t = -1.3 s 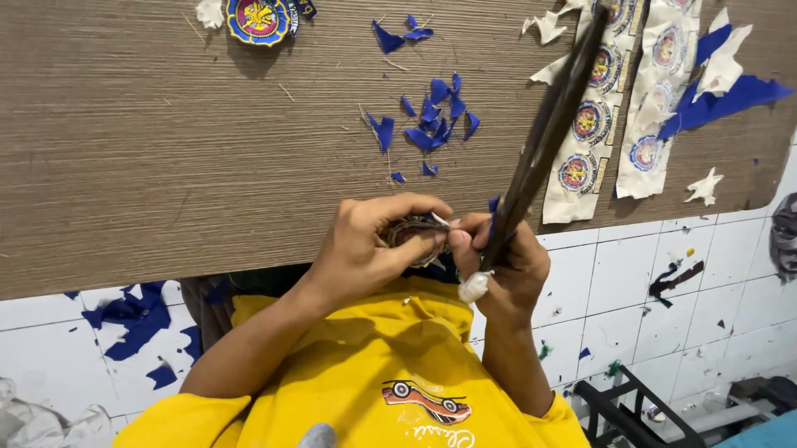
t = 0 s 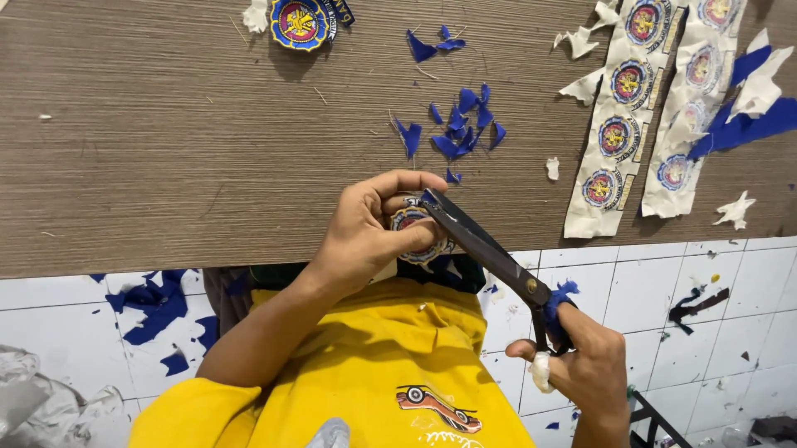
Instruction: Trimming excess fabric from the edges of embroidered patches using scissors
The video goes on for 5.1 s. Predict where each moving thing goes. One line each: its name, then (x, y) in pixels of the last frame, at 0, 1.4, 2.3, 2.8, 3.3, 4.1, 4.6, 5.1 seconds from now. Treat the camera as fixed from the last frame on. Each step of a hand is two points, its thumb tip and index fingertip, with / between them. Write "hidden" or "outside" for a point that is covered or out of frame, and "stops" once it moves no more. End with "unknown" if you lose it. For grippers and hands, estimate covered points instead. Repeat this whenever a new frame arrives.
large black scissors: (513, 274) (526, 276) (532, 276) (531, 276) (534, 281) (522, 266) (538, 251) (624, 151)
embroidered DAMKAR patch: (421, 229) (424, 230) (427, 228) (423, 225) (420, 228) (424, 236) (434, 237) (440, 241)
left hand: (437, 232)/(444, 188) (440, 233)/(446, 183) (445, 229)/(446, 189) (441, 219)/(441, 194) (442, 232)/(442, 197) (458, 248)/(452, 186) stops
right hand: (506, 353)/(563, 343) (530, 353)/(588, 352) (529, 352)/(593, 365) (532, 367)/(585, 352) (539, 373)/(598, 358) (518, 365)/(592, 343) (516, 344)/(560, 330) (483, 234)/(512, 241)

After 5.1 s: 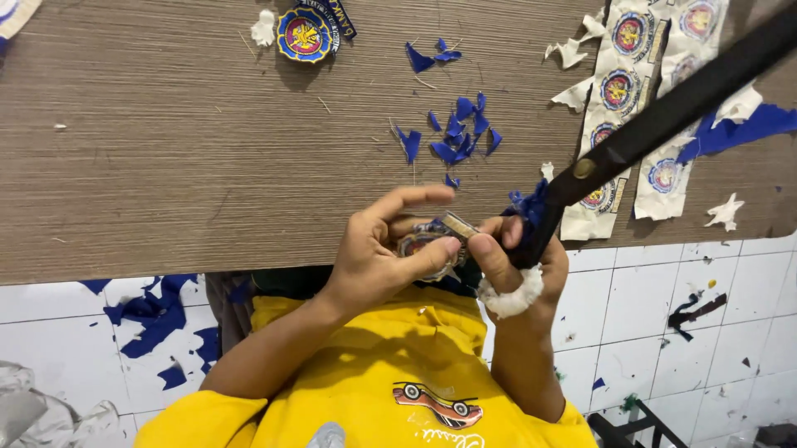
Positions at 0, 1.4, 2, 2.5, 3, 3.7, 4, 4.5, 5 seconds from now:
large black scissors: (610, 156) (617, 174) (587, 149) (572, 165) (462, 297) (459, 288) (462, 286) (473, 287) (486, 279)
embroidered DAMKAR patch: (437, 244) (446, 271) (435, 262) (416, 245) (397, 235) (404, 242) (403, 243) (404, 233) (410, 227)
left hand: (456, 244)/(450, 188) (448, 266)/(431, 202) (417, 230)/(424, 233) (426, 243)/(418, 225) (414, 222)/(409, 208) (423, 230)/(414, 221) (419, 233)/(407, 203) (418, 229)/(392, 196) (425, 221)/(421, 218)
right hand: (479, 237)/(507, 244) (480, 247)/(495, 243) (465, 243)/(498, 246) (524, 233)/(508, 251) (491, 379)/(469, 364) (474, 380)/(469, 365) (476, 385)/(474, 365) (468, 355)/(471, 364) (501, 373)/(480, 344)

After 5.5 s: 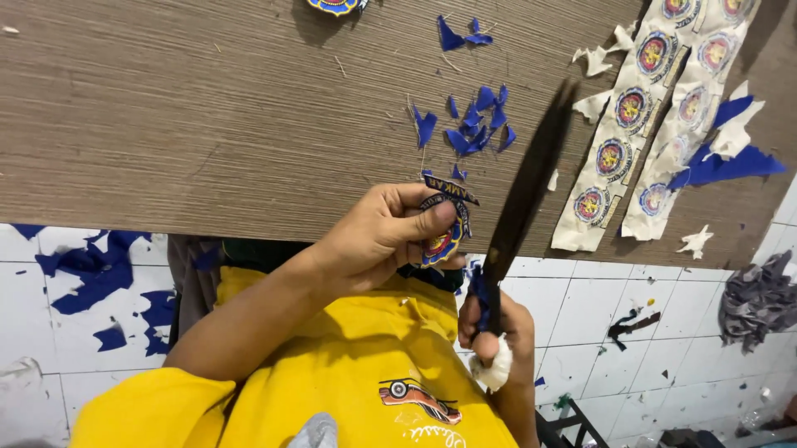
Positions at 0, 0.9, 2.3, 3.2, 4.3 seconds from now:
large black scissors: (507, 243) (473, 276) (487, 254) (583, 160) (467, 273)
embroidered DAMKAR patch: (442, 225) (437, 217) (434, 222) (451, 244) (427, 211)
left hand: (449, 211)/(444, 225) (451, 203)/(452, 194) (445, 210)/(459, 193) (469, 249)/(466, 222) (454, 214)/(401, 196)
right hand: (487, 338)/(475, 324) (484, 378)/(458, 353) (485, 342)/(465, 332) (480, 228)/(491, 234) (464, 339)/(448, 342)

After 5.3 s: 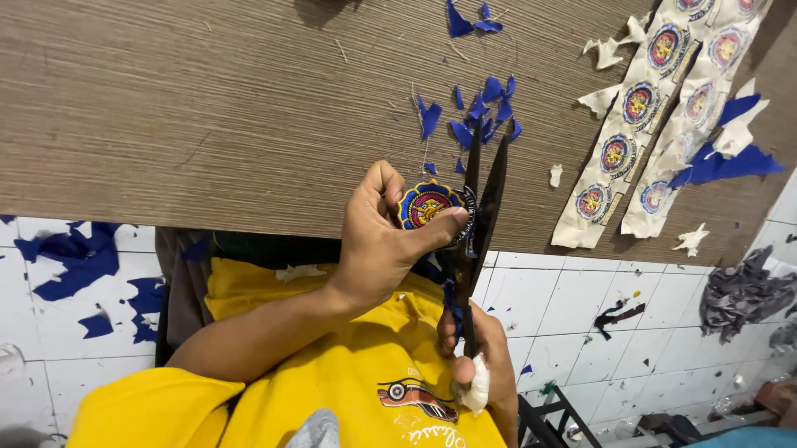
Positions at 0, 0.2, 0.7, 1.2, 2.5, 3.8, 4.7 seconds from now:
large black scissors: (471, 261) (473, 261) (491, 268) (480, 282) (483, 283) (604, 172) (632, 185)
embroidered DAMKAR patch: (435, 212) (435, 213) (433, 219) (434, 226) (434, 233) (447, 234) (467, 230)
left hand: (460, 214)/(392, 203) (461, 217)/(394, 204) (461, 226)/(435, 195) (464, 233)/(443, 239) (458, 240)/(424, 256) (427, 167)/(432, 160) (431, 266)/(431, 207)
right hand: (470, 372)/(450, 337) (469, 367)/(453, 339) (498, 379)/(459, 337) (498, 390)/(468, 354) (509, 397)/(481, 358) (470, 244)/(493, 251) (488, 239)/(510, 247)

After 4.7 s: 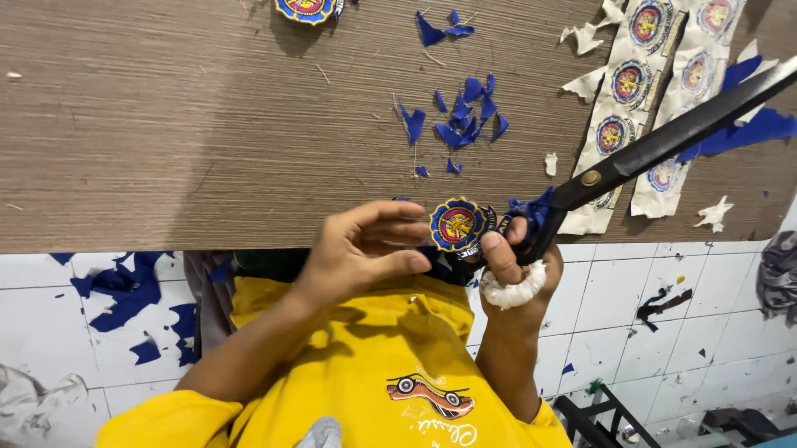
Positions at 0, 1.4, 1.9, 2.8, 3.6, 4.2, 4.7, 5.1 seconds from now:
large black scissors: (616, 167) (474, 236) (479, 239) (542, 229) (535, 230) (482, 242) (511, 237) (571, 161)
embroidered DAMKAR patch: (461, 229) (402, 147) (409, 161) (425, 194) (422, 199) (406, 207) (406, 207) (438, 241)
left hand: (423, 266)/(420, 210) (351, 160)/(351, 165) (367, 183)/(375, 183) (382, 199)/(389, 198) (400, 203)/(408, 184) (385, 191)/(403, 185) (380, 197)/(400, 186) (419, 222)/(439, 210)
right hand: (481, 236)/(504, 241) (463, 293)/(511, 306) (490, 272)/(523, 311) (479, 287)/(501, 280) (494, 317)/(509, 273) (472, 318)/(526, 313) (490, 295)/(535, 313) (465, 258)/(481, 254)

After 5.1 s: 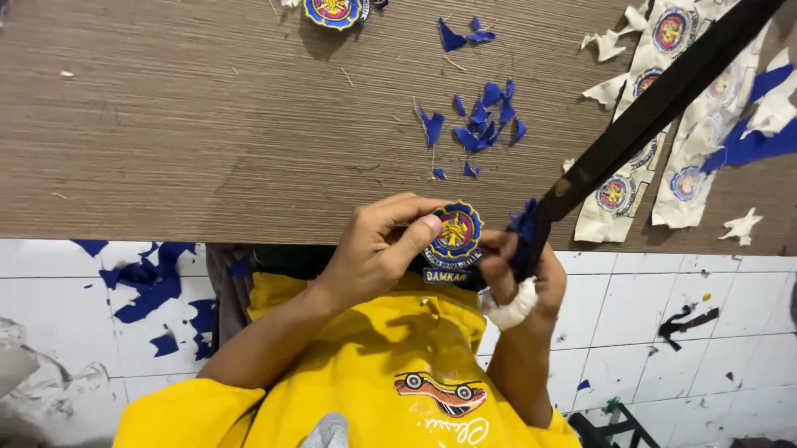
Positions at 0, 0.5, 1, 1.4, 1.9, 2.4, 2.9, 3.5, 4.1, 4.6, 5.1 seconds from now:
large black scissors: (592, 162) (637, 174) (627, 178) (614, 166) (483, 233) (488, 239) (508, 236) (481, 245) (594, 201) (491, 247) (487, 248)
embroidered DAMKAR patch: (455, 238) (487, 228) (471, 235) (470, 229) (421, 149) (412, 157) (410, 167) (409, 171) (414, 174) (404, 151) (418, 165)
left hand: (437, 218)/(457, 207) (427, 221)/(440, 204) (438, 209)/(438, 186) (449, 234)/(447, 199) (397, 185)/(394, 158) (391, 186)/(390, 155) (386, 190)/(384, 160) (388, 203)/(390, 179) (392, 198)/(389, 183) (383, 185)/(387, 160) (392, 204)/(400, 181)
right hand: (481, 256)/(497, 254) (501, 227)/(526, 238) (488, 233)/(511, 244) (480, 230)/(501, 239) (468, 289)/(518, 301) (466, 297)/(524, 305) (470, 297)/(521, 292) (458, 300)/(523, 315) (523, 279)/(520, 276) (477, 304)/(523, 305) (473, 296)/(525, 318)

